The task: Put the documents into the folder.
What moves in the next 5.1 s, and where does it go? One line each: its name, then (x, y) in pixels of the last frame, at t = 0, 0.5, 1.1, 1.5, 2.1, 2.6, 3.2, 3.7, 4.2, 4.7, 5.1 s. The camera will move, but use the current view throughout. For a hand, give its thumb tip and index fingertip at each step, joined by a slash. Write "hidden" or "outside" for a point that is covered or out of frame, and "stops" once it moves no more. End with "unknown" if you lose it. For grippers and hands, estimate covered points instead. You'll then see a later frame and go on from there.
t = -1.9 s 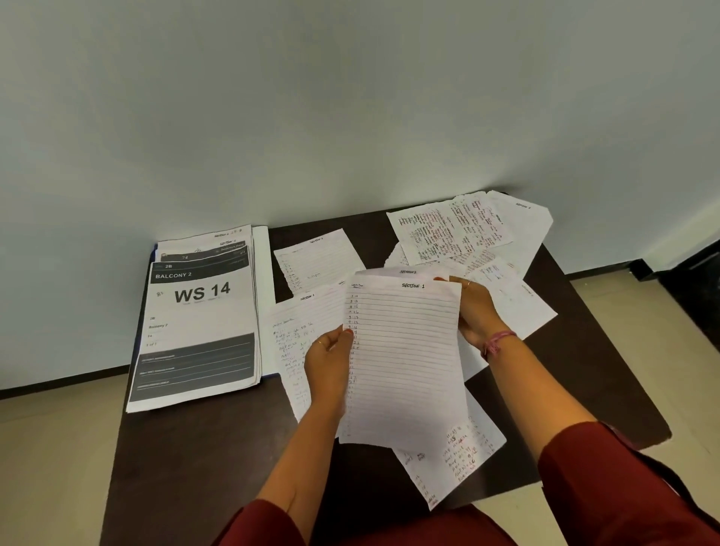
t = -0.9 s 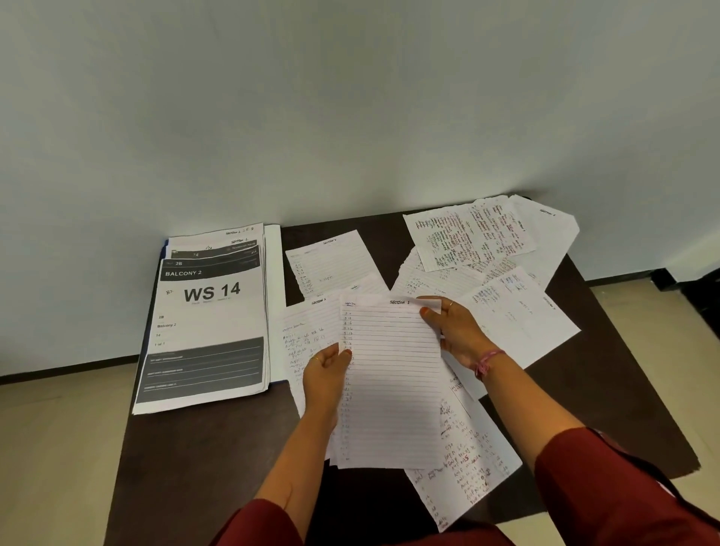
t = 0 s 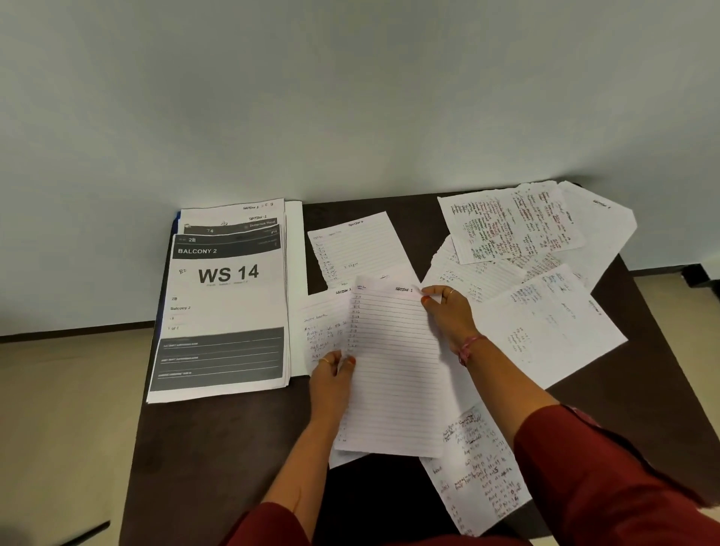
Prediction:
stack of lined sheets: (393, 367) (398, 384) (377, 415) (374, 411) (374, 412) (371, 413) (368, 412) (360, 408) (370, 403) (474, 403) (493, 409)
sheet with red and black columns of notes: (472, 454) (472, 454) (472, 454) (466, 448) (483, 437) (550, 406) (567, 363) (476, 371) (473, 373) (478, 299) (471, 307)
left hand: (351, 355)/(350, 352) (362, 366)/(365, 363) (335, 400)/(338, 397) (336, 403)/(339, 398) (336, 401)/(341, 395) (335, 403)/(340, 393) (333, 404)/(339, 394) (330, 403)/(337, 391) (333, 391)/(339, 386) (428, 383)/(430, 380) (454, 379)/(442, 362)
right hand: (422, 298)/(421, 292) (432, 307)/(429, 301) (482, 402)/(505, 385) (468, 437)/(509, 405) (500, 413)/(516, 378) (612, 411)/(604, 366) (612, 399)/(617, 384) (514, 392)/(531, 386) (503, 394)/(532, 387) (528, 348)/(523, 351) (532, 374)/(537, 350)

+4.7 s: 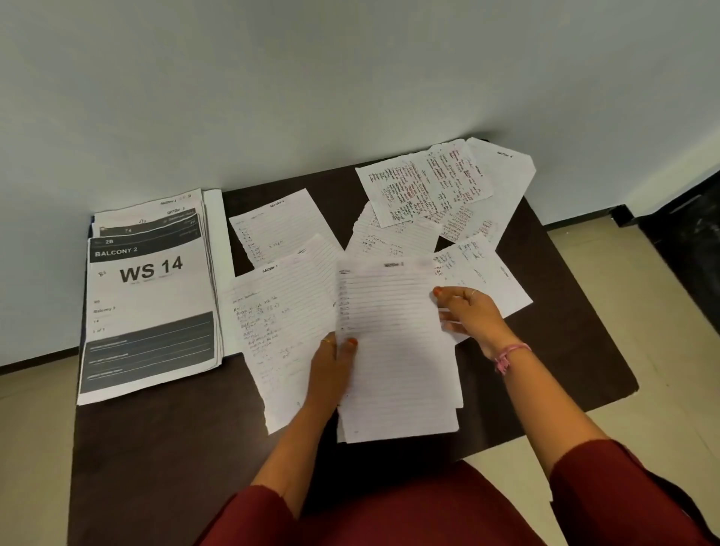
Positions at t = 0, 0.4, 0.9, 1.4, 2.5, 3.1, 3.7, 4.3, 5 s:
stack of lined sheets: (395, 349) (416, 352) (421, 349) (417, 340) (432, 340) (462, 339) (491, 288) (487, 288) (486, 285)
sheet densely covered in red and black writing: (424, 184) (424, 184) (424, 184) (424, 184) (424, 184) (424, 184) (424, 184) (423, 182) (381, 200)
left hand: (351, 337)/(355, 336) (377, 331)/(366, 318) (373, 318)/(362, 315) (379, 314)/(376, 308) (369, 280)/(367, 269) (414, 267)/(404, 260) (408, 224)/(385, 216) (413, 209)/(365, 208) (381, 255)/(372, 247)
right hand: (434, 290)/(435, 295) (447, 316)/(452, 294) (441, 299)/(445, 295) (442, 292)/(449, 302) (456, 314)/(445, 310) (475, 307)/(472, 296) (513, 259)/(512, 257) stops

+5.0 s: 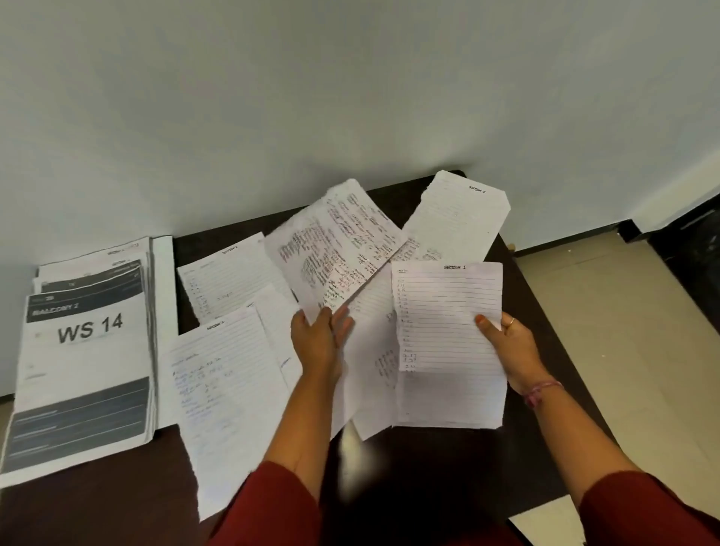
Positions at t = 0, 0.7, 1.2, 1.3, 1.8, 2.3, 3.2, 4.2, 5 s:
stack of lined sheets: (449, 343) (309, 441) (283, 456) (283, 456) (275, 459) (277, 469) (273, 477) (256, 454) (232, 407)
sheet densely covered in red and black writing: (335, 248) (229, 426) hidden hidden hidden hidden hidden hidden hidden
left hand: (330, 313)/(323, 302) (284, 496)/(295, 497) outside outside (227, 435)/(214, 412) (231, 439)/(238, 433) (220, 459)/(229, 443) (208, 450)/(209, 426) (194, 438)/(189, 417)
right hand: (478, 318)/(474, 313) (334, 402)/(331, 402) (315, 415)/(313, 417) (314, 414)/(316, 413) (310, 428)/(327, 412) (311, 427)/(321, 419) (307, 422)/(314, 400) (279, 426)/(311, 383) (260, 414)/(265, 388)

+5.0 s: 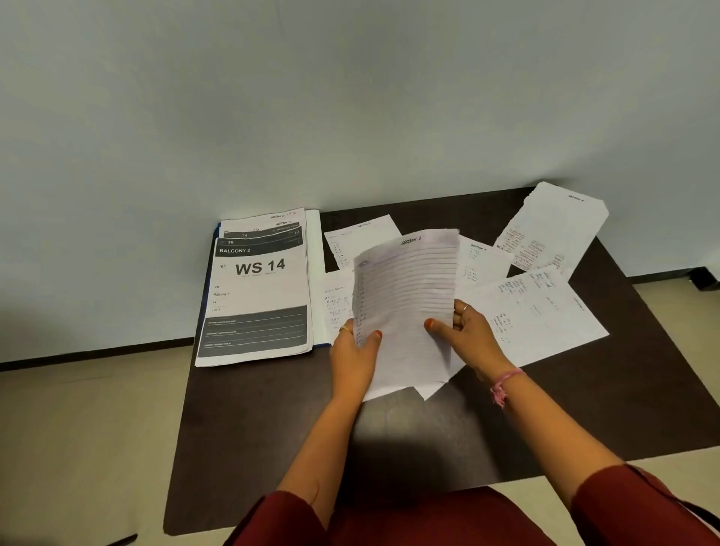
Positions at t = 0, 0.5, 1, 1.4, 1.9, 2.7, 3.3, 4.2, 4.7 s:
stack of lined sheets: (405, 313) (402, 293) (401, 298) (447, 374) (460, 376) (468, 382) (467, 385) (469, 384) (471, 377)
left hand: (377, 330)/(369, 318) (379, 315)/(368, 302) (380, 327)/(368, 313) (412, 392)/(402, 376) (412, 327)/(400, 296) (420, 330)/(422, 310) (416, 358)/(429, 343) (423, 361)/(429, 348) (426, 355)/(408, 323)
right hand: (426, 321)/(430, 302) (429, 297)/(432, 279) (443, 300)/(439, 288) (478, 369)/(471, 359) (491, 348)/(496, 338) (465, 321)/(459, 316) (454, 307)/(449, 306) (464, 330)/(460, 329) (472, 279)/(470, 283)

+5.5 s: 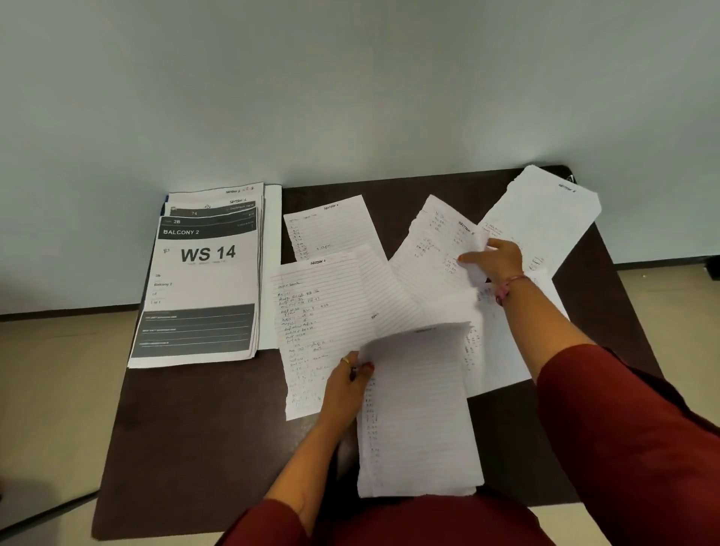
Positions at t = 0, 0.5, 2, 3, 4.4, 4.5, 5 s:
stack of lined sheets: (416, 410) (394, 408) (337, 381) (340, 382) (337, 386) (336, 387) (273, 353)
torn sheet with sparse notes: (436, 250) (431, 232) hidden hidden hidden hidden hidden
left hand: (371, 364)/(377, 357) (336, 368)/(341, 356) (282, 354)/(287, 350) (281, 360)/(292, 353) (310, 418)/(290, 379) (307, 419)/(294, 383) (240, 385)/(229, 352)
right hand: (458, 256)/(482, 242) (463, 193)/(455, 183) (350, 317)/(355, 315) (361, 334)/(353, 312) (349, 412)/(367, 380) (342, 419)/(365, 378) (308, 364)/(305, 357)

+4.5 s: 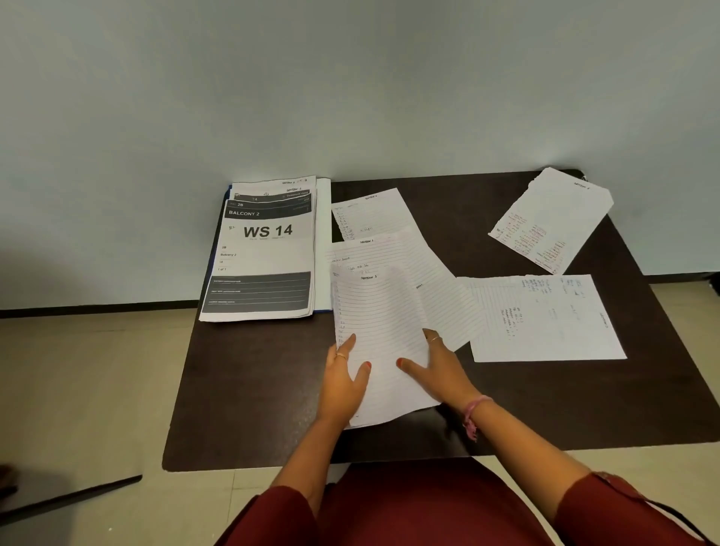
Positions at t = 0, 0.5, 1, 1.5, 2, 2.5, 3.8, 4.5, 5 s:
stack of lined sheets: (385, 344) (332, 309) (261, 268) (262, 272) (262, 267) stops
lined sheet with two blocks of blue notes: (538, 317) (538, 317) (538, 317) (538, 317) (538, 317) (538, 317) (591, 314) (509, 314) (505, 308)
lined sheet with blue handwriting: (369, 257) (369, 257) (369, 257) (369, 257) (369, 257) (369, 257) (382, 308) (401, 312) (402, 320)
mostly blank lined sheet: (446, 304) (446, 304) (446, 304) (446, 304) (446, 304) (446, 304) (446, 304) (446, 249) (444, 249)
left hand: (365, 361)/(352, 333) (309, 326)/(299, 299) (238, 278)/(213, 246) (241, 280)/(208, 253) (251, 250)/(216, 226) (350, 270)/(326, 233) (488, 326)/(451, 294) (429, 305)/(387, 286) (417, 305)/(360, 291)
right hand: (397, 361)/(414, 331) (370, 309)/(365, 306) (294, 278)/(292, 277) (287, 275)/(297, 264) (321, 260)/(323, 252) (425, 292)/(423, 285) (634, 295)/(631, 288) (513, 277)/(510, 261) (489, 272)/(493, 240)

